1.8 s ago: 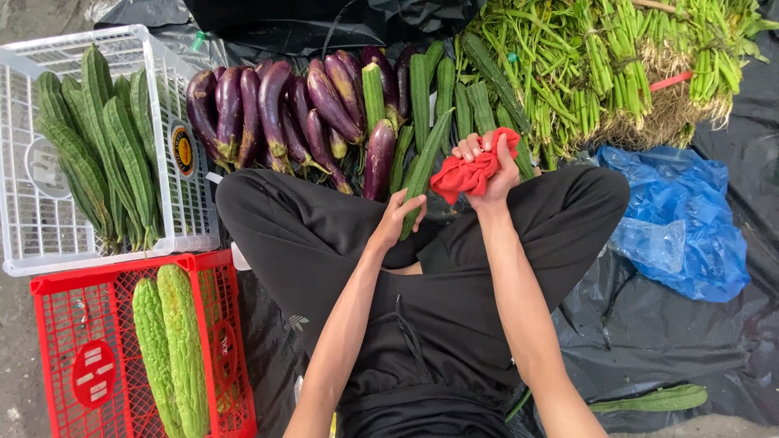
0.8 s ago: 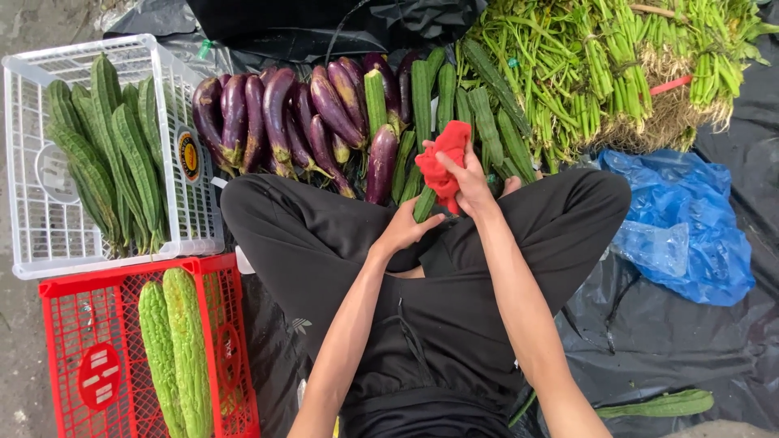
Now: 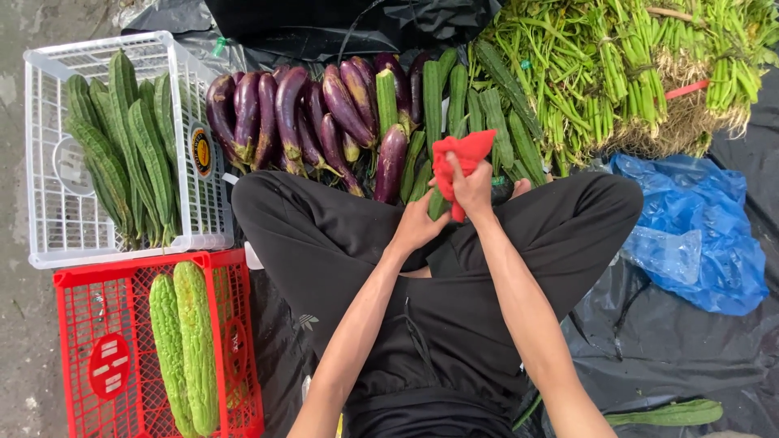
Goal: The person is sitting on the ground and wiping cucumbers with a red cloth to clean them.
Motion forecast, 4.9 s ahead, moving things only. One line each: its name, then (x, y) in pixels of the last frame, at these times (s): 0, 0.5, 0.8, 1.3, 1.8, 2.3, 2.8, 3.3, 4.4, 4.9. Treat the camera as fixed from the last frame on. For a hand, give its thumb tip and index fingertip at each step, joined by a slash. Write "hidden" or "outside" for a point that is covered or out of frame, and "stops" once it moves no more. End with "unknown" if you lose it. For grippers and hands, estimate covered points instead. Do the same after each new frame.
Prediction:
green ridged gourd (cucumber): (452, 168) (446, 166) (455, 166) (437, 159) (450, 163) (443, 160) (443, 166) (437, 159) (461, 179) (455, 174)
red cloth: (459, 162) (448, 167) (466, 161) (438, 171) (458, 163) (437, 170) (451, 168) (441, 175) (475, 161) (468, 164)
left hand: (448, 216)/(443, 207) (445, 206)/(433, 211) (447, 213)/(434, 224) (437, 208)/(427, 218) (446, 215)/(434, 227) (439, 203)/(433, 204) (441, 205)/(430, 213) (443, 210)/(425, 215) (448, 217)/(444, 212) (444, 212)/(437, 205)
right hand: (440, 154)/(443, 162) (423, 187)/(440, 149) (446, 149)/(442, 152) (416, 194)/(430, 147) (441, 154)/(443, 152) (424, 187)/(442, 148) (438, 159)/(443, 146) (425, 172)/(441, 150) (475, 153)/(485, 136) (484, 147)/(493, 134)

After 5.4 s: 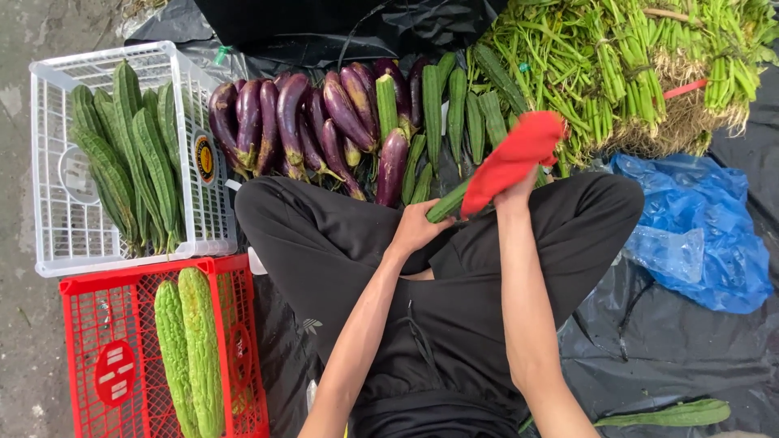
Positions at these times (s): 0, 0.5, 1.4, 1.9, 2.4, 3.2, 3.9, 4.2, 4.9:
green ridged gourd (cucumber): (477, 186) (444, 166) (425, 159) (453, 184) (459, 176) (469, 183) (473, 188) (459, 193) (460, 179)
red cloth: (514, 158) (507, 147) (432, 177) (451, 199) (462, 184) (464, 183) (470, 182) (472, 172) (460, 179)
left hand: (452, 222)/(448, 212) (443, 204)/(435, 208) (438, 215)/(429, 214) (428, 256)/(433, 256) (455, 224)/(450, 222) (443, 218)/(439, 203) (463, 236)/(460, 238) (452, 241)/(446, 242) (458, 228)/(437, 228)
right hand: (510, 138)/(518, 130) (532, 138)/(538, 132) (422, 200)/(467, 131) (429, 213)/(434, 200) (429, 186)/(445, 187) (463, 160)/(472, 167) (483, 152)/(482, 165) (482, 141)/(476, 156) (455, 161)/(452, 183)

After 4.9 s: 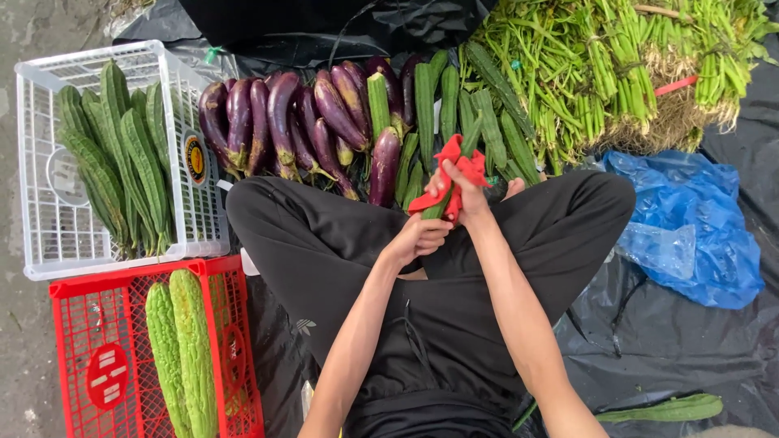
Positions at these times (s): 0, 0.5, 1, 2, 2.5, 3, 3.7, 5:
green ridged gourd (cucumber): (452, 178) (459, 186) (457, 185) (421, 229) (439, 196) (450, 197) (460, 190) (425, 182)
red cloth: (452, 178) (464, 171) (495, 168) (440, 177) (453, 177) (462, 173) (471, 166) (449, 165)
left hand: (450, 227)/(430, 227) (455, 233)/(441, 227) (427, 217)/(431, 187) (432, 204)/(440, 230) (406, 201)/(427, 225) (428, 204)/(439, 226) (443, 207)/(444, 228) (440, 213)/(426, 221)
right hand: (446, 159)/(444, 181) (473, 140)/(471, 161) (528, 137)/(507, 158) (436, 169)/(443, 163) (469, 165)/(433, 181) (466, 157)/(450, 172) (496, 137)/(479, 157) (525, 154)/(464, 120)

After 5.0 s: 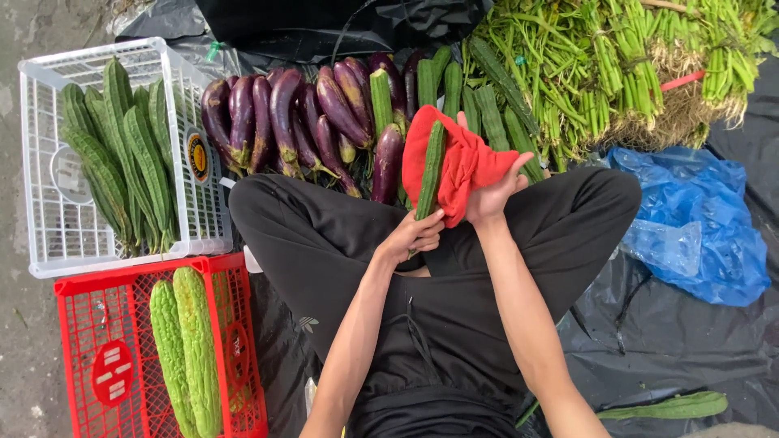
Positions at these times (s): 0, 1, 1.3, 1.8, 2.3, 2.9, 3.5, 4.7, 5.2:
green ridged gourd (cucumber): (430, 180) (447, 202) (454, 211) (447, 202) (430, 193) (442, 201) (417, 188) (444, 189) (442, 177)
red cloth: (454, 163) (462, 172) (478, 184) (459, 172) (430, 166) (456, 171) (419, 163) (465, 155) (430, 173)
left hand: (444, 212)/(430, 220) (456, 227)/(435, 231) (451, 244)/(439, 241) (461, 231)/(442, 231) (447, 220)/(443, 219) (447, 234)/(439, 235) (434, 212)/(428, 216) (447, 220)/(440, 227) (441, 210)/(435, 218)
right hand: (531, 153)/(469, 118) (477, 138)/(469, 151) (490, 154)/(473, 175) (484, 141)/(466, 157) (405, 210)/(450, 118) (454, 151)/(458, 154) (411, 192)/(420, 142) (495, 132)/(479, 134) (438, 161)/(449, 138)

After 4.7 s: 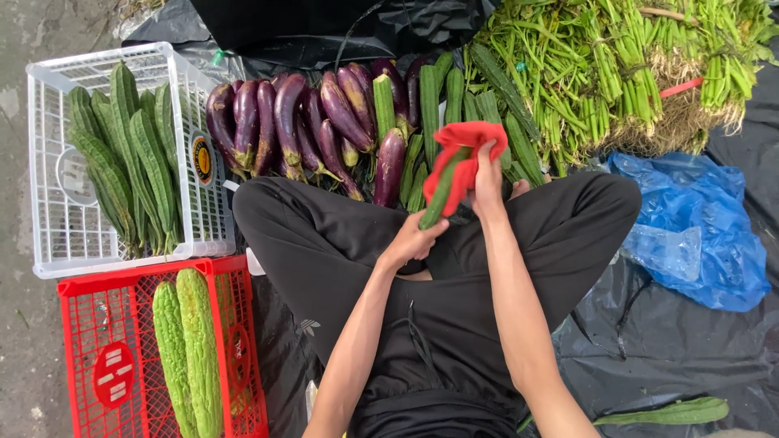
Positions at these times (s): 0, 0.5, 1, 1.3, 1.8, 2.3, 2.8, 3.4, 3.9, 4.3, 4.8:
green ridged gourd (cucumber): (442, 192) (440, 181) (450, 180) (449, 198) (448, 203) (452, 202) (456, 206) (405, 177) (445, 187) (434, 185) (447, 195)
red cloth: (463, 159) (428, 177) (440, 175) (455, 197) (475, 208) (476, 194) (479, 190) (438, 214) (470, 156) (461, 168) (451, 167)
left hand: (445, 223)/(438, 230) (439, 213)/(433, 221) (442, 214)/(429, 198) (439, 218)/(451, 232) (433, 205)/(441, 227) (439, 205)/(445, 227) (439, 210)/(449, 235) (394, 190)/(417, 204) (442, 213)/(439, 218) (434, 207)/(432, 225) (450, 224)/(437, 215)
right hand: (492, 137)/(476, 138) (436, 165)/(447, 143) (468, 144)/(460, 151) (493, 150)/(472, 164) (505, 160)/(470, 164) (503, 157)/(481, 138) (508, 142)/(496, 130) (434, 173)/(415, 161) (473, 139)/(460, 126) (469, 157)/(444, 141) (447, 151)/(448, 167)

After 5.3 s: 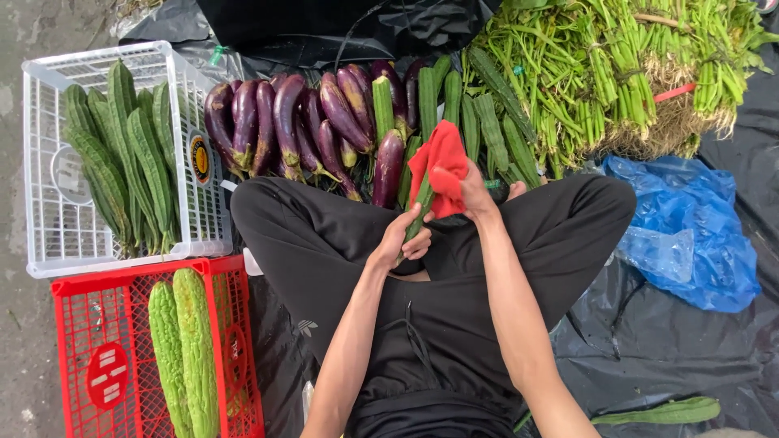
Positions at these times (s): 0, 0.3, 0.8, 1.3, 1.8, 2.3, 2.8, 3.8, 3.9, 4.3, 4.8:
green ridged gourd (cucumber): (424, 198) (434, 200) (445, 207) (444, 206) (454, 202) (432, 198) (438, 204) (443, 196) (440, 195) (430, 195) (433, 196)
red cloth: (439, 168) (439, 168) (458, 174) (465, 170) (485, 158) (441, 156) (456, 163) (461, 151) (464, 146) (439, 160) (445, 156)
left hand: (414, 201)/(424, 219) (429, 210)/(436, 227) (435, 209)/(435, 235) (434, 202)/(435, 232) (439, 210)/(435, 239) (425, 202)/(425, 235) (421, 203)/(423, 234) (432, 210)/(429, 243) (427, 206)/(427, 241) (417, 194)/(423, 230) (426, 201)/(429, 235)
right hand: (443, 165)/(451, 166) (432, 161)/(439, 163) (473, 150)/(464, 153) (490, 149)/(467, 124) (483, 143)/(509, 130) (437, 150)/(446, 141) (459, 144)/(453, 155) (462, 144)/(466, 152) (455, 143)/(467, 140) (439, 154)/(446, 148) (426, 148)/(447, 135)

